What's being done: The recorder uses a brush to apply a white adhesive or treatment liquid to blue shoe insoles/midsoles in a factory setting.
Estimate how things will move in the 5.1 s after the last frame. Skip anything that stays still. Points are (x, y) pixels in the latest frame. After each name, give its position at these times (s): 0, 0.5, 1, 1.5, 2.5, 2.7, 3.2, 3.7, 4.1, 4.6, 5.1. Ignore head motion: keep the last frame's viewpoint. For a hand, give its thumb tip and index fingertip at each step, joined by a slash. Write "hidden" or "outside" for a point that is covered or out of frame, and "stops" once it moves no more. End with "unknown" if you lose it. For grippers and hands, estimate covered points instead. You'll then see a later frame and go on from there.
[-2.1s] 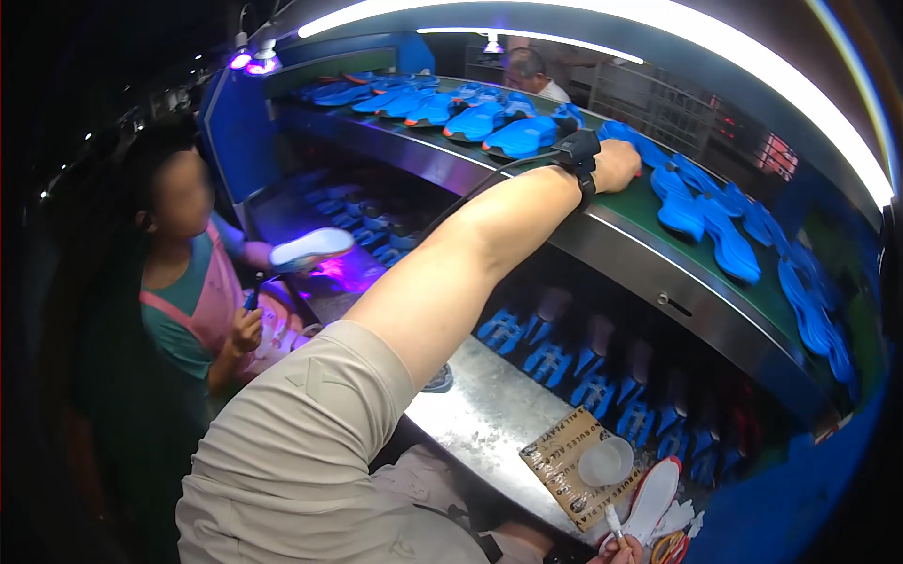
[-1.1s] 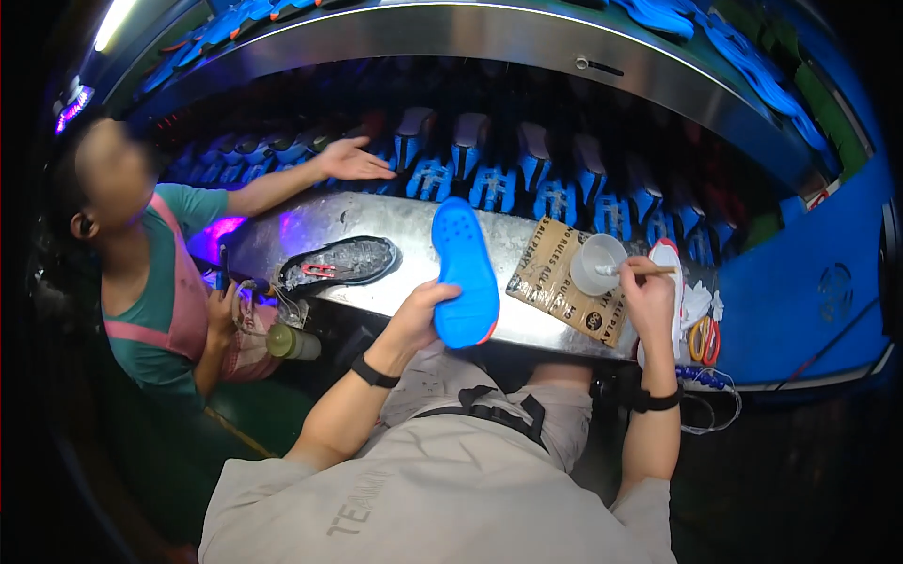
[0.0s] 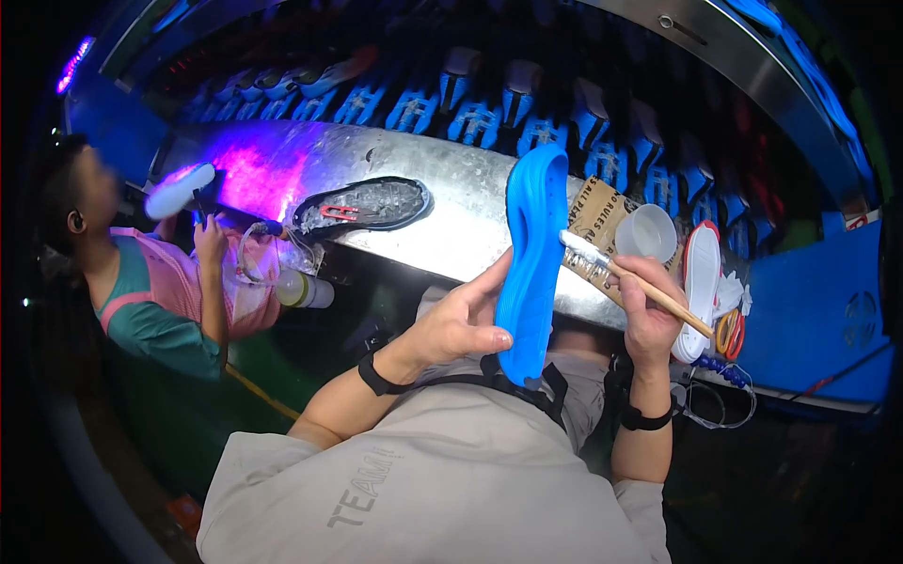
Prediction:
wooden-handled glue brush: (635, 282) (625, 315) (620, 349) (624, 336) (673, 339) (670, 336) (693, 298) (665, 235) (679, 258) (625, 294) (628, 284)
blue shoe sole: (533, 265) (530, 256) (523, 241) (526, 230) outside outside hidden hidden hidden hidden hidden
blue shoe sole: hidden hidden hidden hidden outside outside outside (494, 322) (504, 317) (512, 310) (504, 312)
left hand: (509, 341)/(525, 254) (505, 333)/(522, 245) (504, 336)/(517, 227) (509, 325)/(519, 215) outside outside outside (480, 260)/(498, 251) (482, 325)/(514, 288) (497, 322)/(523, 271) (486, 323)/(520, 274)
right hand: (625, 278)/(622, 260) (611, 311)/(603, 298) (602, 344)/(598, 334) (607, 329)/(603, 316) (678, 335)/(669, 323) (675, 333)/(667, 322) (686, 291)/(681, 280) (654, 233)/(656, 236) (667, 249)/(665, 246) (613, 284)/(608, 272) (613, 277)/(608, 264)

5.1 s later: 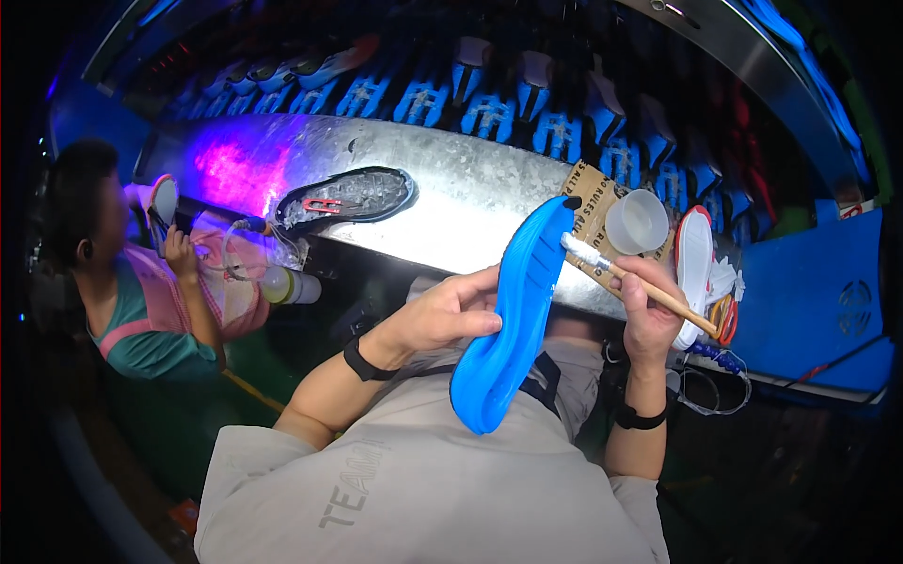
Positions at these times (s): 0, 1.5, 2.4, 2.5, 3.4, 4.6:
wooden-handled glue brush: (639, 283) (673, 308) (625, 269) (656, 290) (680, 229) (590, 288)
blue shoe sole: hidden outside outside outside (462, 229) (486, 229)
left hand: (500, 328)/(530, 273) outside outside outside (438, 269)/(471, 218) (468, 307)/(476, 210)
right hand: (624, 277)/(620, 263) (676, 315)/(680, 307) (661, 295)/(662, 293) (671, 290)/(665, 281) (661, 216)/(659, 215) (568, 282)/(564, 271)

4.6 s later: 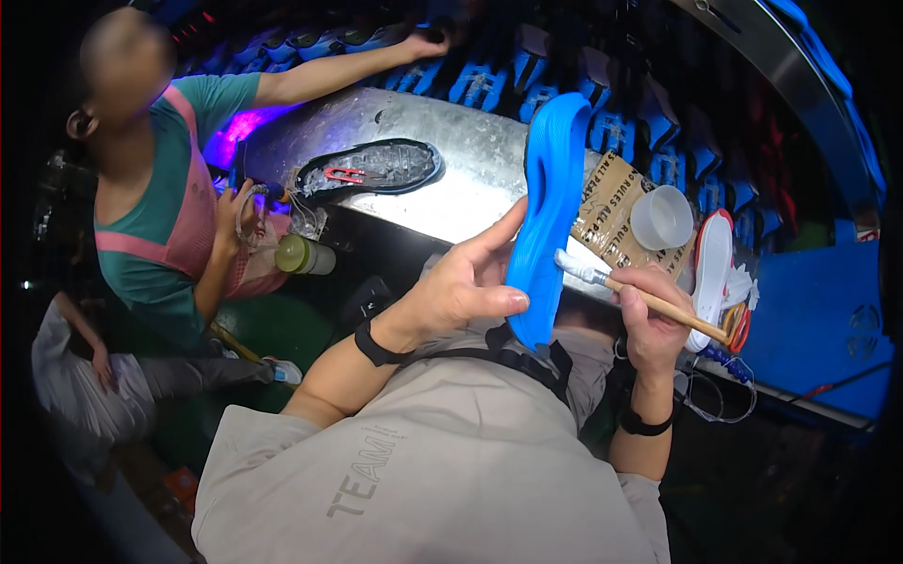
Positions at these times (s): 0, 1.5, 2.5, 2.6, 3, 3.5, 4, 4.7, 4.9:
wooden-handled glue brush: (642, 296) (701, 324) (722, 270) (718, 253) (715, 242) (701, 270) (658, 288) (657, 298) (650, 312)
blue shoe sole: (547, 223) (663, 98) hidden hidden hidden hidden hidden hidden hidden
blue shoe sole: hidden hidden hidden hidden (468, 63) (539, 301) (547, 288) (549, 265) (543, 256)
left hand: (526, 302)/(534, 202) (598, 56)/(656, 87) outside outside outside (513, 322)/(545, 287) (526, 311)/(556, 268) (520, 305)/(546, 238) (518, 299)/(542, 226)
right hand: (621, 287)/(618, 275) (706, 322)/(697, 308) (710, 259)/(705, 254) (706, 242)/(703, 240) (703, 230)/(700, 229) (690, 258)/(685, 248) (643, 281)/(639, 267) (640, 291)/(635, 279) (630, 306)/(626, 293)

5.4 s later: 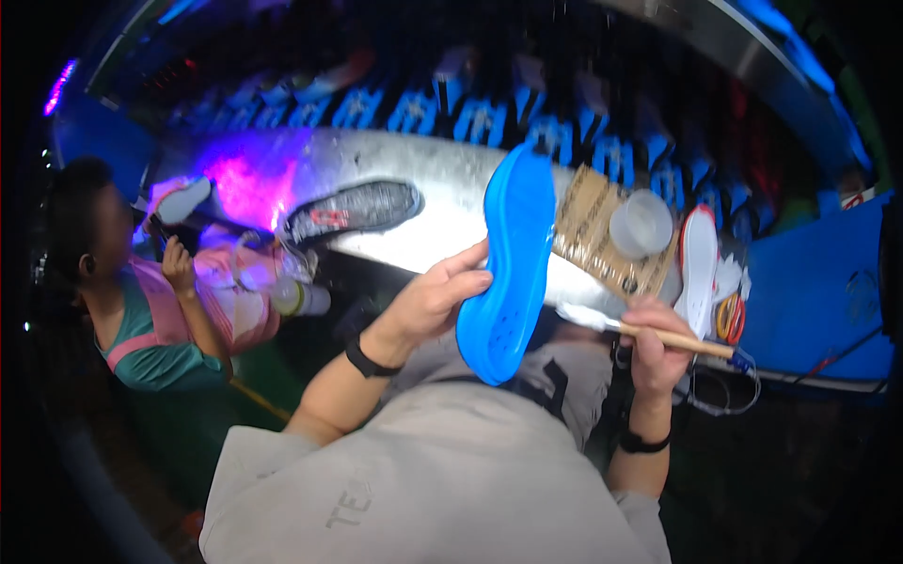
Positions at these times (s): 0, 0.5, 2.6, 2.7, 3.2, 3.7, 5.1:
wooden-handled glue brush: (646, 333) (675, 328) (700, 259) (682, 256) (641, 286) (632, 311) (627, 335)
blue shoe sole: (511, 264) outside hidden hidden hidden hidden hidden
blue shoe sole: hidden hidden (495, 241) (510, 239) (544, 271) (543, 263) (530, 239)
left hand: (487, 278)/(511, 241) outside (471, 280)/(504, 240) (493, 299)/(512, 235) (526, 346)/(535, 259) (523, 342)/(535, 249) (513, 342)/(522, 228)
right hand: (636, 329)/(627, 319) (677, 324)/(668, 314) (685, 243)/(682, 241) (672, 245)/(670, 242) (629, 279)/(626, 263) (620, 305)/(613, 293) (612, 333)/(607, 321)

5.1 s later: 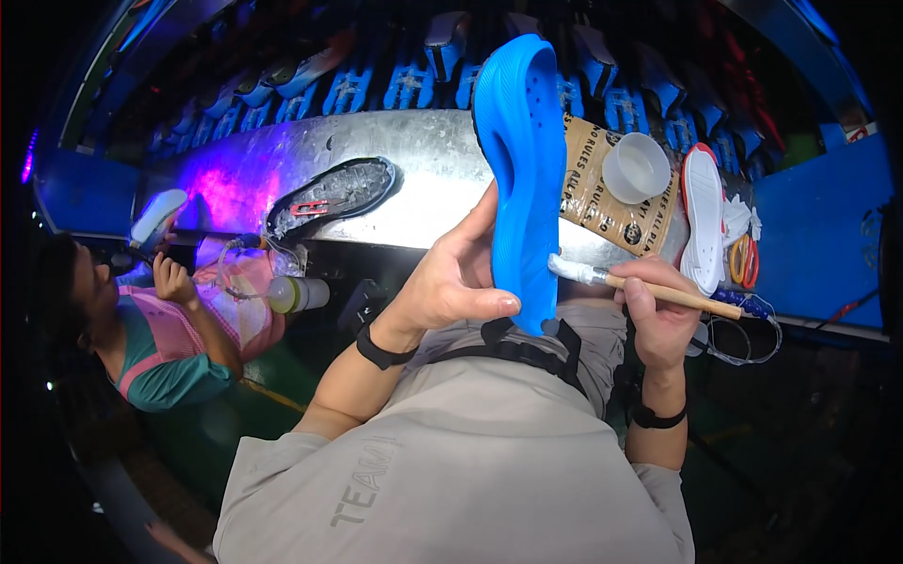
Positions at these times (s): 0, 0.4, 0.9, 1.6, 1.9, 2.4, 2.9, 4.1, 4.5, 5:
wooden-handled glue brush: (645, 286) (679, 275) (683, 278) (688, 257) (704, 191) (695, 173) (640, 225) (629, 276) (666, 276) (708, 275)
blue shoe sole: (523, 188) (506, 180) hidden hidden hidden hidden hidden hidden hidden hidden
blue shoe sole: hidden hidden hidden hidden (319, 63) (506, 294) (503, 269) (495, 251) (490, 226) outside
left hand: (517, 305)/(514, 177) (480, 240)/(515, 189) unknown
right hand: (628, 285)/(621, 272) (679, 271)/(667, 258) (683, 269)/(671, 259) (679, 246)/(666, 237) (687, 180)/(683, 178) (677, 161)/(675, 165) (627, 221)/(618, 208) (609, 276)/(598, 266) (657, 274)/(642, 262) (713, 274)/(698, 259)

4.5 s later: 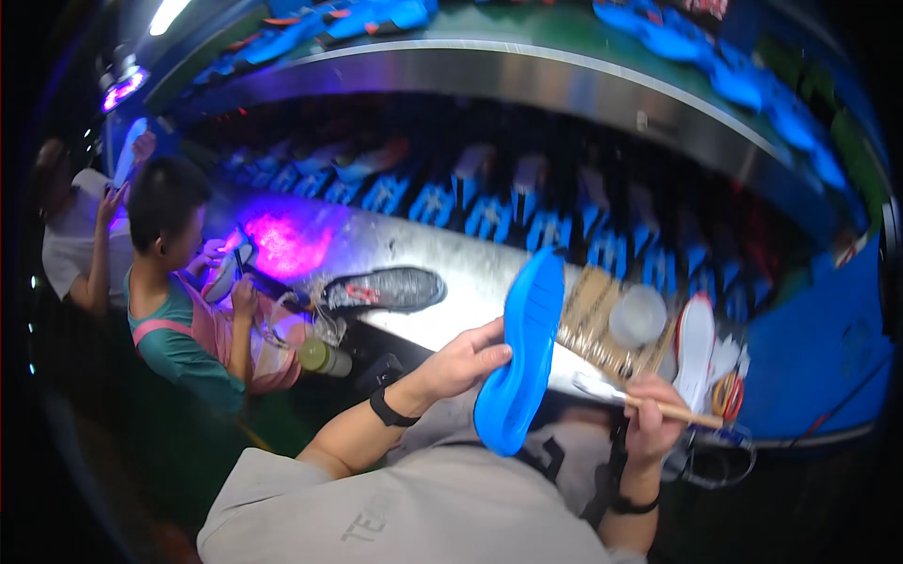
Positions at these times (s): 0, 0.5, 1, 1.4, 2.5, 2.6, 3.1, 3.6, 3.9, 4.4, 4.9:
wooden-handled glue brush: (648, 405) (684, 405) (665, 309) (685, 264) (751, 276) (746, 281) (669, 311) (686, 307) (711, 281) (722, 168) (739, 220)
blue shoe sole: (521, 352) (602, 18) stops
blue shoe sole: hidden outside outside outside (536, 33) (536, 22) (553, 61) (561, 131) (571, 134) (608, 129) (587, 115)
left hand: (509, 348)/(530, 316) (535, 3)/outside outside outside (516, 43)/(505, 50) (517, 43)/(502, 57) (501, 55)/(569, 93) (577, 194)/(548, 161) (606, 224)/(547, 160) (651, 256)/(575, 165) (631, 232)/(567, 162)
right hand: (641, 403)/(631, 393) (688, 404)/(678, 393) (721, 307)/(711, 297) (737, 248)/(730, 234) (742, 267)/(731, 267) (736, 274)/(728, 270) (664, 308)/(661, 309) (674, 302)/(670, 303) (687, 276)/(680, 269) (702, 166)/(689, 148) (715, 218)/(701, 206)

